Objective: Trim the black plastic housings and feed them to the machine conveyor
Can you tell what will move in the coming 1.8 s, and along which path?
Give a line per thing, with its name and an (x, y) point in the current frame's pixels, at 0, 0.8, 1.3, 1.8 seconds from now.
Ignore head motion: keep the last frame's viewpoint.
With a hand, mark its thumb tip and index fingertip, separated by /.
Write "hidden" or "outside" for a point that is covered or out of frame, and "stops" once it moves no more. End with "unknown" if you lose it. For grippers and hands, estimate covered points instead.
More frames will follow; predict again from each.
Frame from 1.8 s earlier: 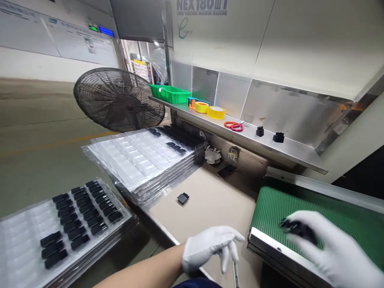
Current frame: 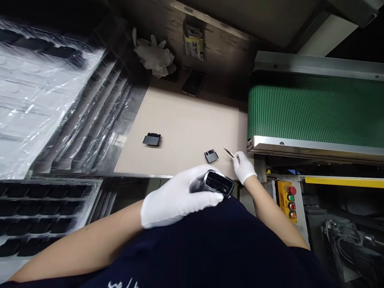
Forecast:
slim metal utility knife: (232, 156) (255, 186) (237, 182) (238, 160)
left hand: (226, 195)/(223, 186) (235, 197)/(231, 185) (229, 193)/(226, 185) (222, 200)/(225, 181)
right hand: (235, 159)/(233, 158) (245, 187)/(245, 183) (228, 180)/(235, 189) (238, 166)/(236, 160)

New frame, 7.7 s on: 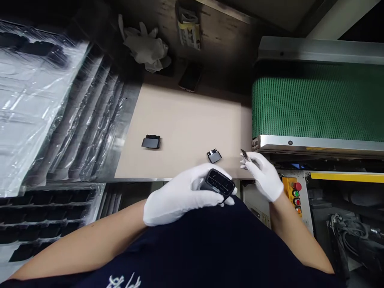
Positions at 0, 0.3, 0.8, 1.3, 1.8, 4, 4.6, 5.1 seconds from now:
black plastic housing: (218, 184) (224, 189) (224, 190) (225, 192) (225, 190) outside outside hidden
slim metal utility knife: (247, 158) (245, 175) hidden hidden hidden (246, 155) stops
left hand: (226, 198)/(229, 186) (233, 203)/(234, 188) (234, 206)/(232, 192) (235, 206)/(237, 190) (232, 205)/(235, 184) unknown
right hand: (245, 162)/(240, 156) (252, 179)/(242, 172) (252, 192)/(241, 185) (249, 195)/(231, 170) (245, 187)/(231, 168) outside (305, 215)/(301, 203) (287, 199)/(284, 190)

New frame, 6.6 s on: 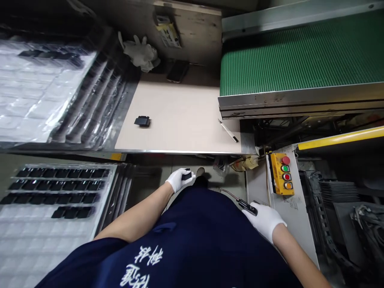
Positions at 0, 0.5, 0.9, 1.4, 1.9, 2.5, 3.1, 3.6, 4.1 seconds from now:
black plastic housing: (187, 175) (182, 175) (179, 180) (167, 172) (167, 185) (166, 182) (164, 188) (169, 180) (172, 177)
black air blow gun with bent nozzle: (246, 206) (239, 198) (232, 192) (225, 194) (224, 190) (222, 197) (221, 193) (220, 194) (223, 192)
left hand: (192, 167)/(193, 168) (189, 172)/(188, 172) (186, 173)/(187, 169) (178, 168)/(178, 165) (179, 180)/(179, 171) (180, 175)/(179, 170) (177, 182)/(176, 172) (178, 176)/(177, 168) (180, 175)/(180, 167)
right hand: (244, 209)/(249, 216) (238, 202)/(243, 206) (232, 200)/(238, 205) (223, 202)/(229, 206) (222, 198)/(222, 200) (218, 204)/(221, 205) (218, 201)/(220, 202) (217, 201)/(221, 202) (220, 201)/(224, 202)

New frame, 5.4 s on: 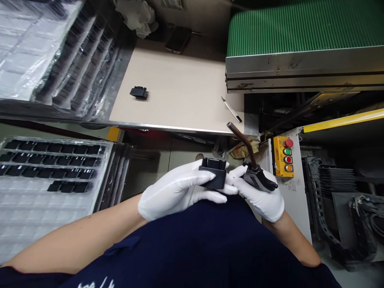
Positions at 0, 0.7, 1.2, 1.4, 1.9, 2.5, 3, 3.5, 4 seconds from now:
black plastic housing: (213, 174) (215, 179) (211, 180) (208, 178) (202, 171) (174, 184) (163, 167) (105, 157) (53, 179)
black air blow gun with bent nozzle: (257, 172) (252, 167) (254, 165) (243, 176) (236, 179) (251, 172) (208, 177) (174, 136) (160, 132)
left hand: (216, 175)/(229, 170) (222, 182)/(231, 175) (217, 183)/(224, 174) (213, 178)/(222, 175) (204, 166)/(221, 165) (163, 167)/(203, 171) (156, 150)/(190, 153) (97, 140)/(128, 137) (18, 166)/(72, 151)
right hand: (231, 179)/(231, 178) (231, 173)/(234, 171) (232, 168)/(235, 169) (224, 182)/(225, 181) (216, 187)/(217, 182) (229, 177)/(230, 177) (189, 183)/(179, 175) (152, 145)/(151, 135) (144, 144)/(151, 143)

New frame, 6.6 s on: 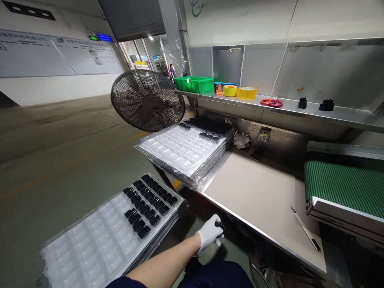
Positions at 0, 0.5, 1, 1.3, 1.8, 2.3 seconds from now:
black plastic housing: (220, 227) (220, 240) (223, 245) (222, 244) (218, 241) (214, 234)
black air blow gun with bent nozzle: hidden hidden outside outside (269, 287) outside
left hand: (227, 226)/(225, 225) (222, 248)/(220, 242) (226, 253)/(227, 244) (225, 249)/(230, 237) (223, 246)/(227, 232) (220, 238)/(221, 227)

